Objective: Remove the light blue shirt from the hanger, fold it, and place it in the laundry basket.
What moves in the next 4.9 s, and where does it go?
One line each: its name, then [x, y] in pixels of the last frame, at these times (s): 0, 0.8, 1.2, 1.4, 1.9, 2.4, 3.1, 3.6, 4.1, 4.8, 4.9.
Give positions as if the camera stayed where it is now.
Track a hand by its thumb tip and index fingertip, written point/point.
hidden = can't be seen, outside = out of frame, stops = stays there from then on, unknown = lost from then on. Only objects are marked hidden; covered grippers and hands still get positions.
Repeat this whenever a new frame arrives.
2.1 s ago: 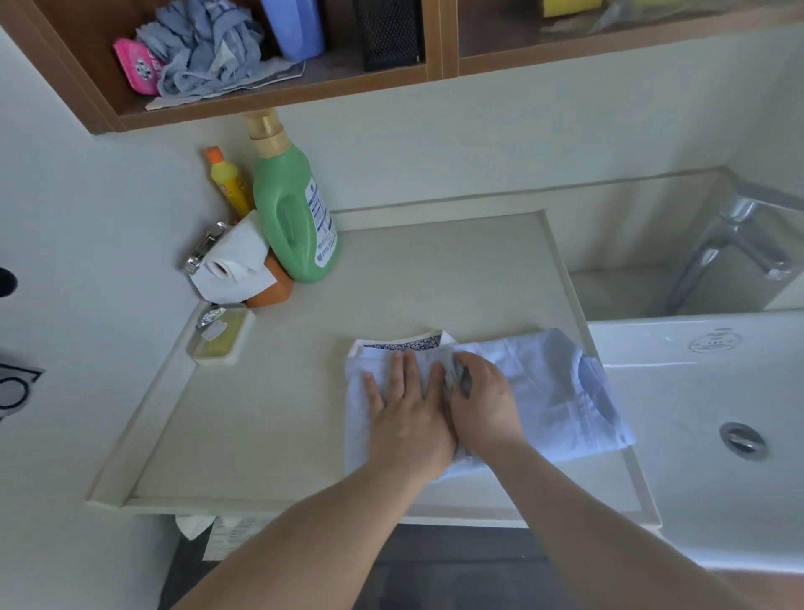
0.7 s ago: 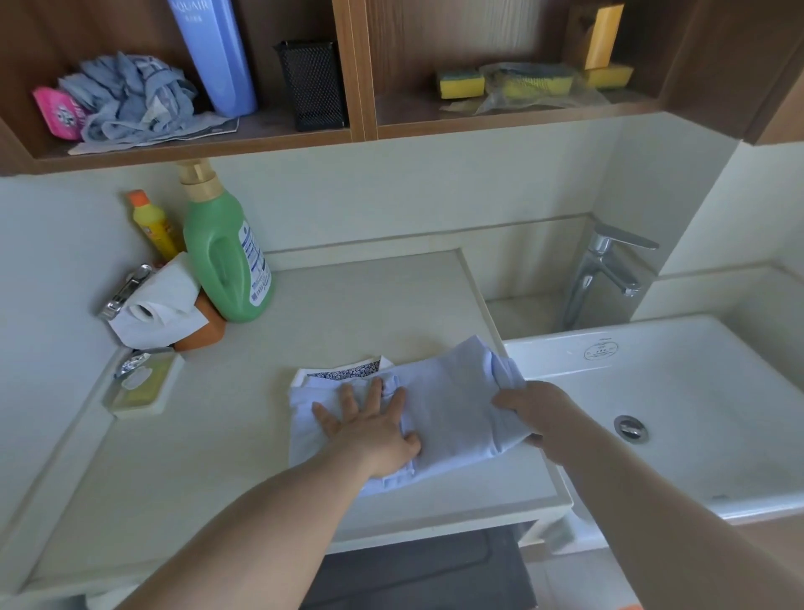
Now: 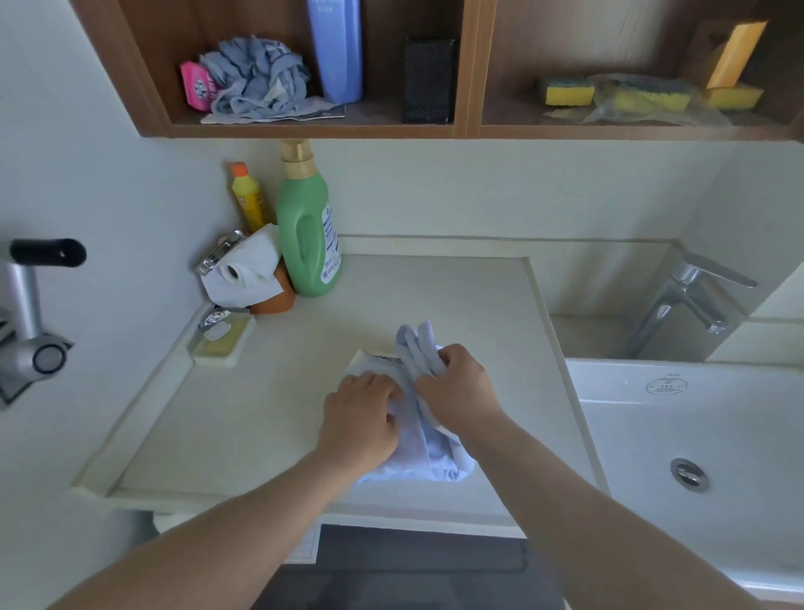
light blue shirt: [410, 415] [392, 422] [402, 418] [400, 420] [404, 417] [407, 420] [428, 462] outside outside outside outside
left hand: [381, 412]/[396, 400] [356, 415]/[354, 405] [379, 390]/[352, 368] [372, 389]/[353, 370] [371, 388]/[347, 373] [386, 396]/[341, 432] [391, 463]/[382, 423] [527, 582]/[524, 526] outside outside outside
right hand: [425, 372]/[430, 368] [415, 383]/[403, 375] [377, 430]/[396, 369] [384, 415]/[395, 371] [395, 403]/[394, 366] [442, 393]/[456, 375] [461, 452]/[445, 454] outside/[620, 588] outside outside outside

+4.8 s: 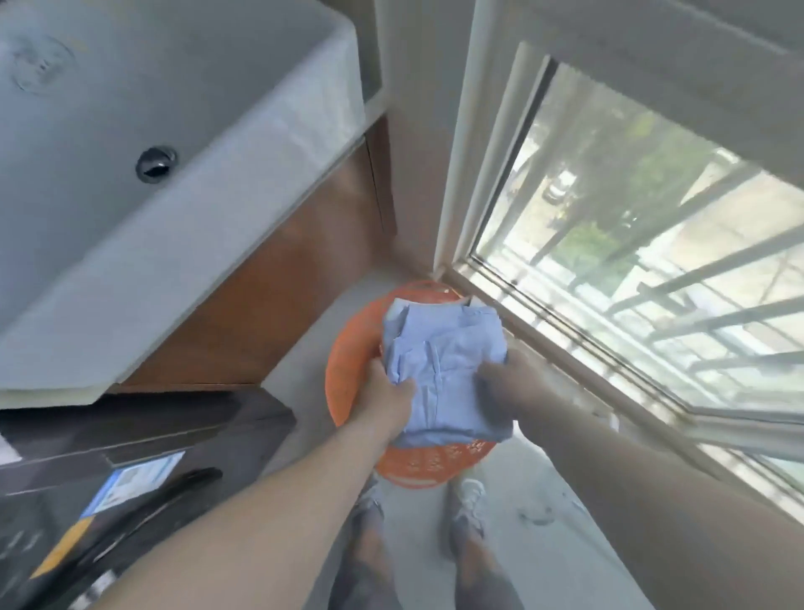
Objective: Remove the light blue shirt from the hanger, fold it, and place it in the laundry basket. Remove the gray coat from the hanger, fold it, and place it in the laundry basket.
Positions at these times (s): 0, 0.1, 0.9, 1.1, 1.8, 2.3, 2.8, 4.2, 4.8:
light blue shirt: [445, 371] [436, 376] [413, 365] [412, 366] [420, 372] stops
left hand: [407, 380]/[393, 372] [405, 385]/[391, 377] [406, 381]/[393, 371] [403, 383]/[389, 372] [402, 387]/[379, 381] [400, 398]/[379, 384] [385, 479]/[355, 428] unknown
right hand: [481, 365]/[476, 369] [471, 370]/[471, 371] [436, 365]/[441, 352] [425, 374]/[432, 348] [432, 383]/[443, 356] [445, 383]/[458, 352] [453, 478]/[460, 417] unknown

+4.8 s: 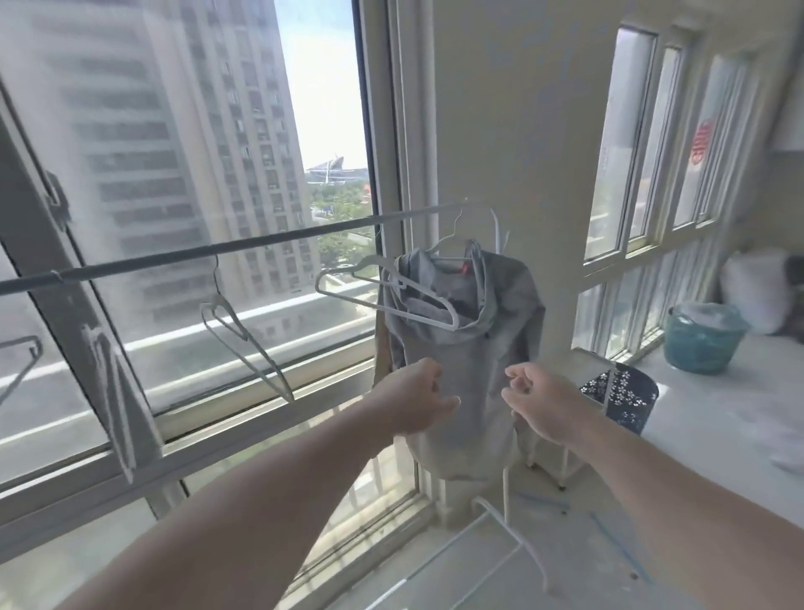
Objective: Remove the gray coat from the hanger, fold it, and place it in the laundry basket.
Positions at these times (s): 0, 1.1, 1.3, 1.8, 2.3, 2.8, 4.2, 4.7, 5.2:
gray hooded coat: [465, 358] [471, 342] [476, 350] [459, 376] [450, 390] [434, 378] outside outside hidden
left hand: [458, 398]/[440, 375] [493, 254]/[477, 253] [496, 255]/[478, 261] [490, 285]/[472, 282] [472, 303]/[467, 295] [456, 337]/[457, 336] [450, 505]/[453, 491] unknown
right hand: [507, 391]/[506, 375] [511, 269]/[508, 260] [510, 276]/[502, 279] [484, 297]/[481, 285] [475, 304]/[466, 253] [463, 315]/[455, 315] [494, 490]/[462, 500] unknown

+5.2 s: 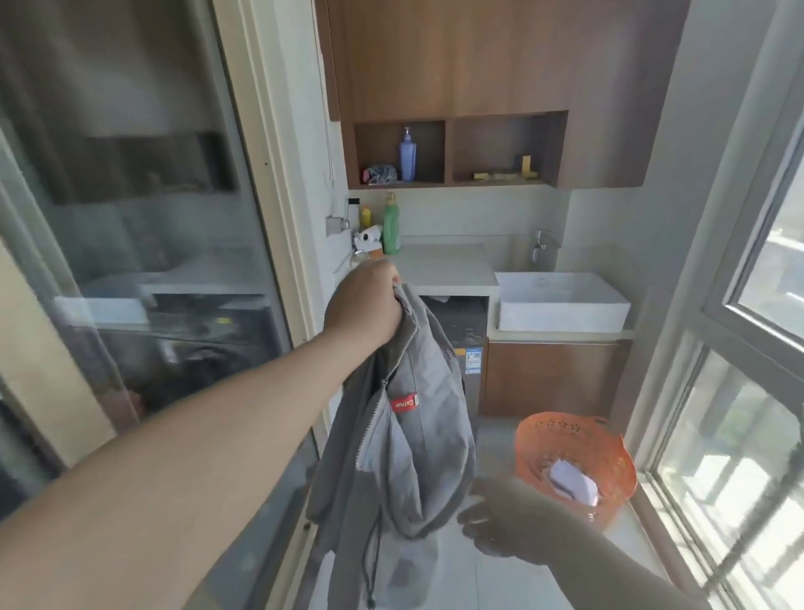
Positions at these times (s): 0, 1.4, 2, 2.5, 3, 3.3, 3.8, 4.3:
gray hooded coat: [396, 459] [432, 244] [442, 234] [444, 269] [446, 280] [448, 279] [444, 266] [449, 275]
left hand: [376, 287]/[391, 289] [378, 194]/[396, 181] [392, 197]/[400, 194] [418, 240]/[410, 245] [408, 265]/[404, 262] [415, 268]/[410, 270] [406, 236]/[405, 234] [434, 255]/[428, 246]
right hand: [464, 497]/[460, 509] [479, 180]/[474, 168] [470, 184]/[462, 179] [460, 230]/[463, 234] [479, 268]/[482, 264] [482, 267]/[485, 265] [475, 244]/[478, 244] [474, 256]/[477, 259]

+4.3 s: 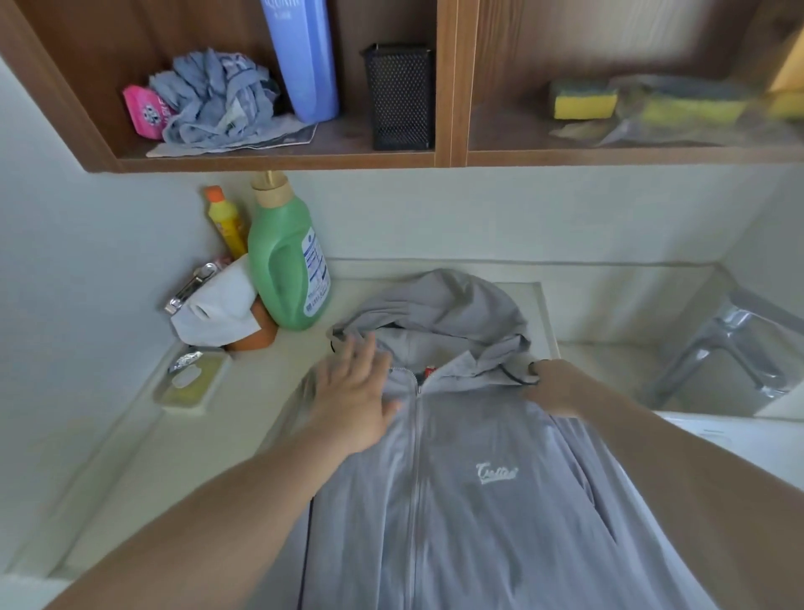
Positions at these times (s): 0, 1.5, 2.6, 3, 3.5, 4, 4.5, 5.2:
gray hooded coat: [446, 478] [432, 436] [429, 522] [427, 564] [460, 580] [478, 580] [488, 561] [494, 568]
left hand: [400, 399]/[386, 350] [359, 321]/[348, 314] [303, 415]/[318, 418] [426, 452]/[413, 405] [460, 539]/[463, 470] [508, 482]/[468, 425] [513, 508]/[467, 421] [523, 505]/[471, 417]
right hand: [526, 391]/[534, 390] [507, 324]/[512, 315] [561, 425]/[537, 421] [537, 457]/[536, 481] [610, 482]/[621, 461] [633, 500]/[623, 510] [631, 345]/[627, 335] [581, 480]/[581, 451]

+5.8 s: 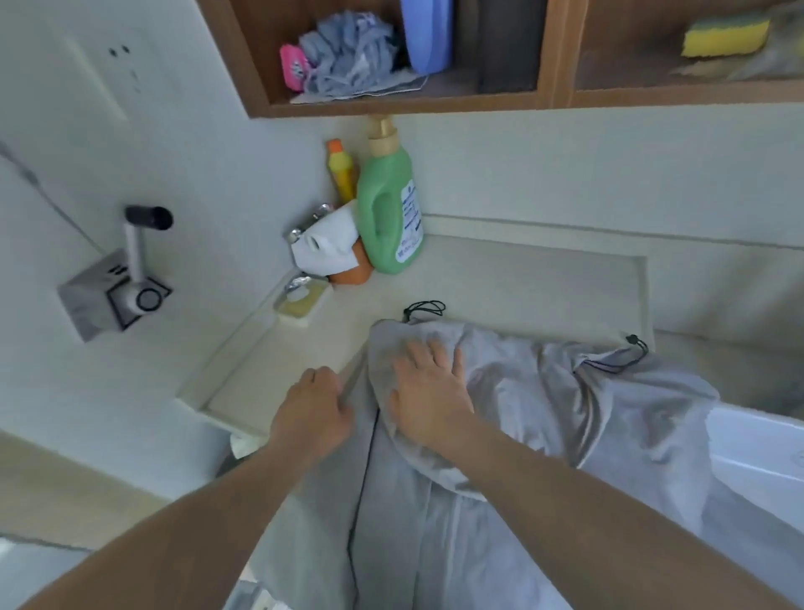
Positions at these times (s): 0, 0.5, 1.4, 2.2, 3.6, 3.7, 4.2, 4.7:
gray hooded coat: [490, 484] [442, 473] [430, 467] [447, 399] [404, 397] [405, 397] [404, 401] [390, 393]
left hand: [340, 399]/[334, 398] [315, 430]/[309, 421] [298, 388]/[304, 387] [341, 334]/[327, 302] [220, 467]/[225, 483] [219, 464]/[221, 467] [198, 468]/[201, 468] [199, 310]/[238, 317]
right hand: [394, 388]/[397, 356] [377, 395]/[386, 360] [502, 353]/[503, 334] [487, 296]/[508, 280] [323, 387]/[327, 358] [324, 388]/[323, 361] [328, 395]/[325, 370] [280, 385]/[270, 377]

